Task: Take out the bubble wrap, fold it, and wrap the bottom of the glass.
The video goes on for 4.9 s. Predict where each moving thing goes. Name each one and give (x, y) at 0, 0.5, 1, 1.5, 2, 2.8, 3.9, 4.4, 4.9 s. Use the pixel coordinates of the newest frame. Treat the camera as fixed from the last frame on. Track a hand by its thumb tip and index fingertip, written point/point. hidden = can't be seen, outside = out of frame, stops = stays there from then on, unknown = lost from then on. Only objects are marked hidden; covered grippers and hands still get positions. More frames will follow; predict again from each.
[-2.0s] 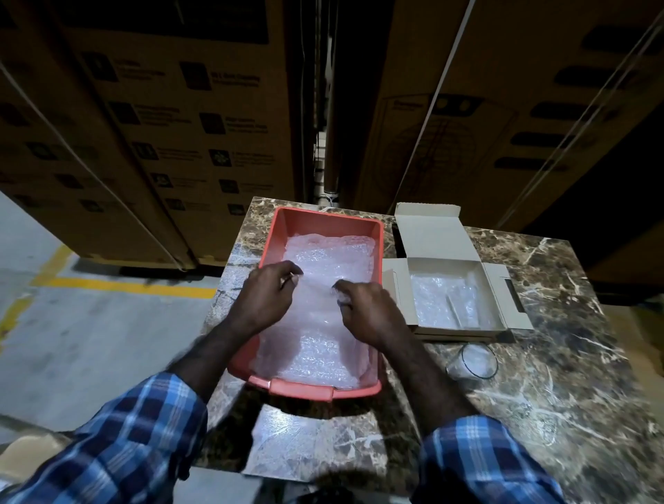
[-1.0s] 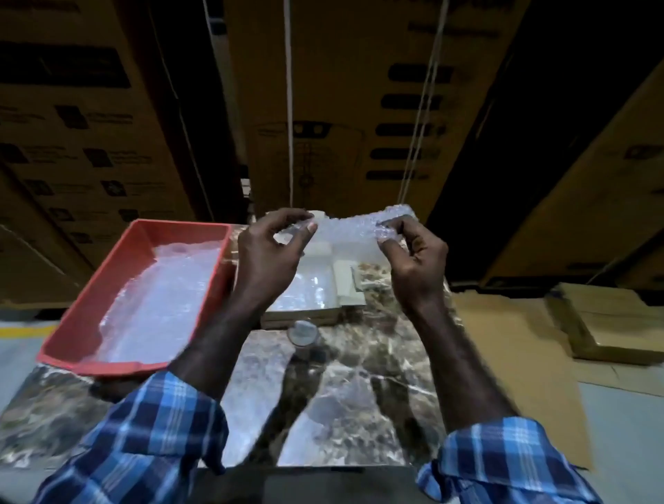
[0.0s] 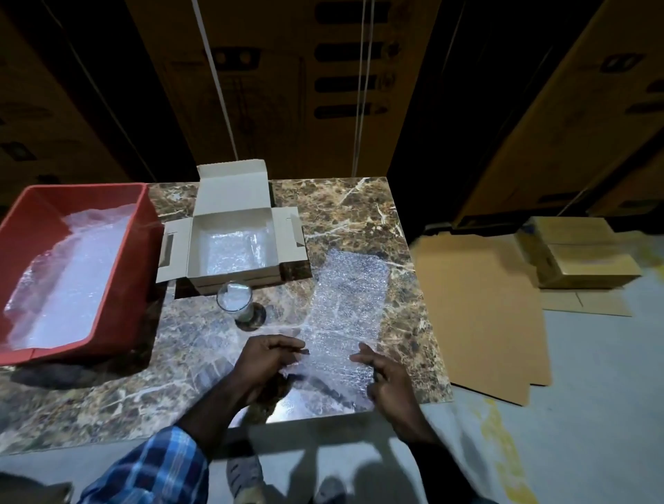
bubble wrap sheet: (343, 322) (344, 324) (332, 344) (331, 344) (332, 337) (334, 334) (331, 333) stops
left hand: (294, 361)/(301, 351) (292, 356)/(298, 347) (297, 337)/(293, 342) (310, 307)/(303, 312) (310, 311)/(298, 296) (319, 371)/(315, 336) (301, 323)/(291, 336) (304, 310)/(296, 312) (309, 320)/(308, 317)
right hand: (375, 395)/(351, 359) (364, 365)/(366, 380) (357, 364)/(361, 375) (360, 337)/(360, 346) (356, 327)/(367, 328) (339, 378)/(354, 347) (358, 335)/(365, 343) (360, 325)/(367, 317) (338, 351)/(343, 331)

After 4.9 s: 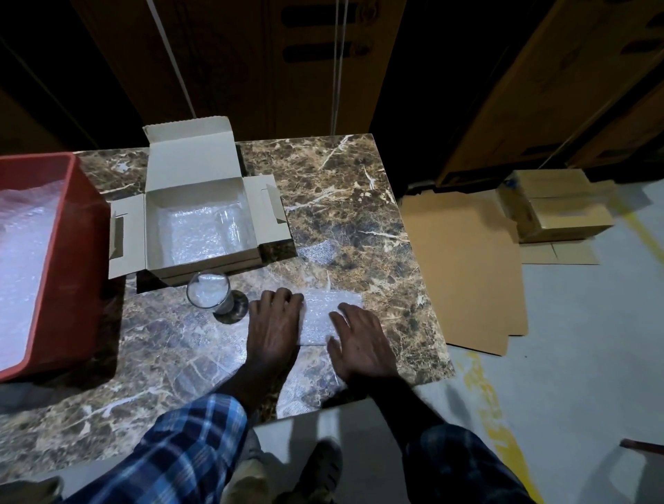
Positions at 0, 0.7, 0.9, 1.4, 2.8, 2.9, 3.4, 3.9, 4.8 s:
bubble wrap sheet: (322, 316) (318, 314) (318, 313) (319, 314) (318, 301) (319, 301) (325, 301) (324, 303) (324, 328)
left hand: (298, 307)/(296, 303) (299, 317)/(296, 328) (295, 305)/(291, 312) (291, 310)/(286, 306) (308, 301)/(304, 318) (309, 297)/(301, 318) (320, 296)/(309, 297) (313, 310)/(315, 301) (304, 337)/(320, 330)
right hand: (332, 337)/(336, 315) (341, 319)/(341, 318) (343, 308)/(347, 303) (342, 309)/(350, 302) (317, 313)/(326, 317) (320, 306)/(328, 316) (329, 306)/(341, 296) (323, 312)/(332, 297) (321, 324)/(323, 319)

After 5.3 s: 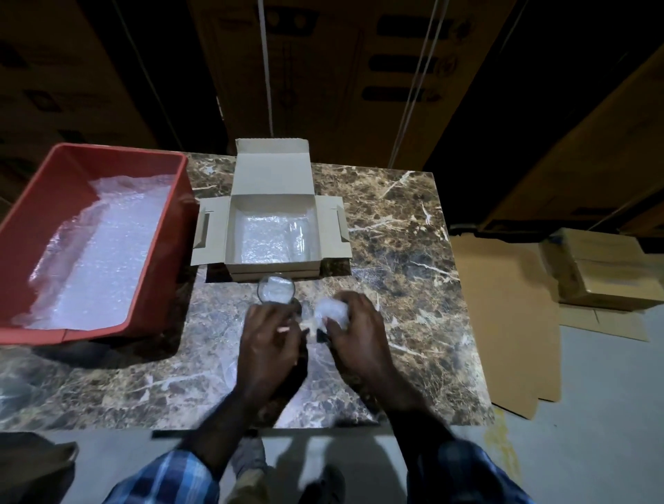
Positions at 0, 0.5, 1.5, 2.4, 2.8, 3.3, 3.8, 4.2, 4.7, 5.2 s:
bubble wrap sheet: (330, 313) (271, 286) (282, 296) (271, 297) (271, 297) (276, 293) (276, 296) (273, 293) (277, 298) (281, 297)
clear drinking glass: (276, 292) (263, 300) (277, 304) (271, 306) (270, 307) (272, 300) (276, 306) (274, 307) (280, 309) (281, 306)
left hand: (291, 320)/(296, 306) (257, 292)/(264, 279) (274, 298)/(274, 287) (263, 290)/(281, 283) (263, 300)/(280, 288) (269, 303)/(282, 282) (271, 304)/(280, 292) (264, 305)/(280, 299) (270, 298)/(286, 297) (275, 311)/(285, 301)
right hand: (330, 316)/(336, 295) (279, 291)/(275, 269) (292, 300)/(277, 283) (280, 296)/(275, 268) (280, 308)/(275, 287) (265, 299)/(290, 278) (281, 302)/(288, 291) (284, 303)/(282, 297) (283, 298)/(294, 302) (277, 301)/(286, 286)

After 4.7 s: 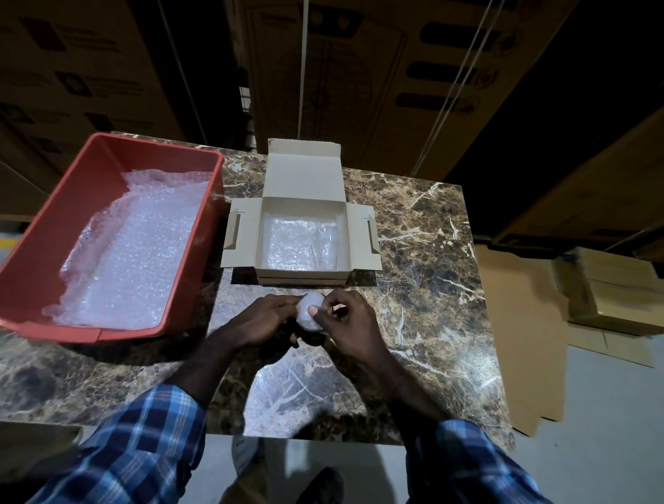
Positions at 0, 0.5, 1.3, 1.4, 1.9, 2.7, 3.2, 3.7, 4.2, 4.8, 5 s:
left hand: (300, 308)/(316, 307) (307, 322)/(315, 311) (300, 317)/(304, 311) (299, 317)/(304, 311) (311, 299)/(311, 324) (307, 296)/(308, 302) (317, 315)/(315, 316) (310, 317)/(311, 317) (315, 326)/(319, 304) (309, 317)/(309, 307) (311, 319)/(302, 309)
right hand: (316, 310)/(326, 314) (308, 311)/(316, 296) (307, 292)/(310, 303) (308, 294)/(313, 303) (311, 294)/(321, 304) (314, 325)/(315, 310) (308, 319)/(316, 310) (321, 324)/(320, 313) (311, 303)/(314, 304) (314, 311)/(315, 305) (316, 309)/(317, 308)

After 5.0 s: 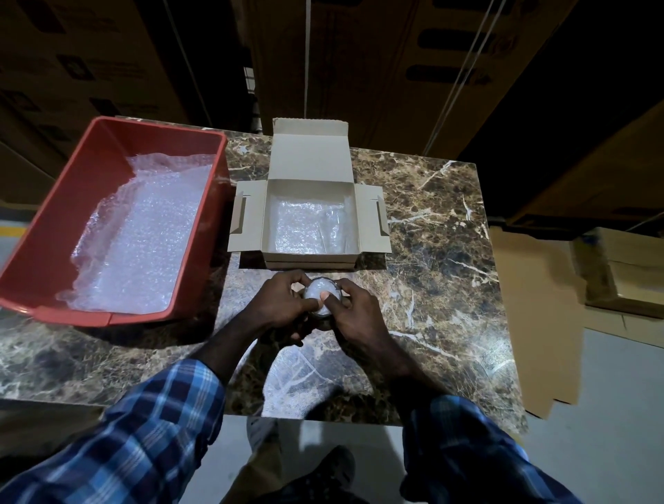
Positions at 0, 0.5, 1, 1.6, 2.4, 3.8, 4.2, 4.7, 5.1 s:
clear drinking glass: (321, 300) (321, 301) (320, 301) (321, 303) (313, 293) (292, 237) (297, 240) hidden hidden
left hand: (319, 303)/(310, 293) (321, 303)/(306, 293) (319, 306)/(307, 297) (310, 327)/(311, 289) (321, 313)/(313, 281) (314, 233)/(289, 226) (316, 231)/(299, 208) (312, 227)/(301, 211) (309, 231)/(298, 211)
right hand: (324, 293)/(325, 291) (313, 284)/(317, 287) (320, 285)/(326, 290) (328, 289)/(326, 288) (340, 286)/(329, 284) (326, 279)/(329, 279) (330, 283)/(332, 286) (326, 290)/(329, 290) (325, 290)/(328, 291)

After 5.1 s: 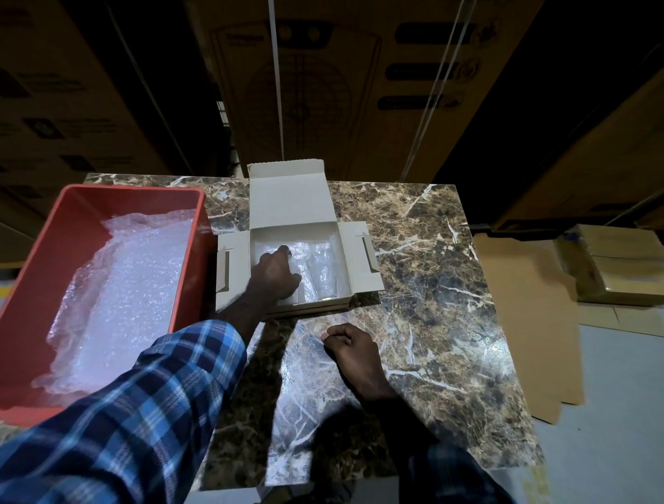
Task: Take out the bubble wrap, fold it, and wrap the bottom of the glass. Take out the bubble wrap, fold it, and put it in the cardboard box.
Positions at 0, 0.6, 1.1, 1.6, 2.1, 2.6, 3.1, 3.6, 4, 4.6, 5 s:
left hand: (298, 275)/(285, 255) (297, 272)/(283, 250) (298, 260)/(286, 235) (300, 357)/(299, 337) (278, 364)/(280, 348) (286, 362)/(273, 337) (286, 362)/(273, 336) (280, 366)/(273, 336) (168, 353)/(169, 340) (74, 382)/(94, 357) (92, 389)/(109, 359)
right hand: (321, 336)/(324, 337) (324, 337)/(326, 337) (326, 330)/(327, 333) (321, 277)/(322, 256) (315, 273)/(321, 253) (309, 276)/(332, 246) (311, 278)/(333, 246) (302, 262)/(314, 242) (209, 310)/(212, 297) (104, 382)/(115, 383) (142, 378)/(147, 372)

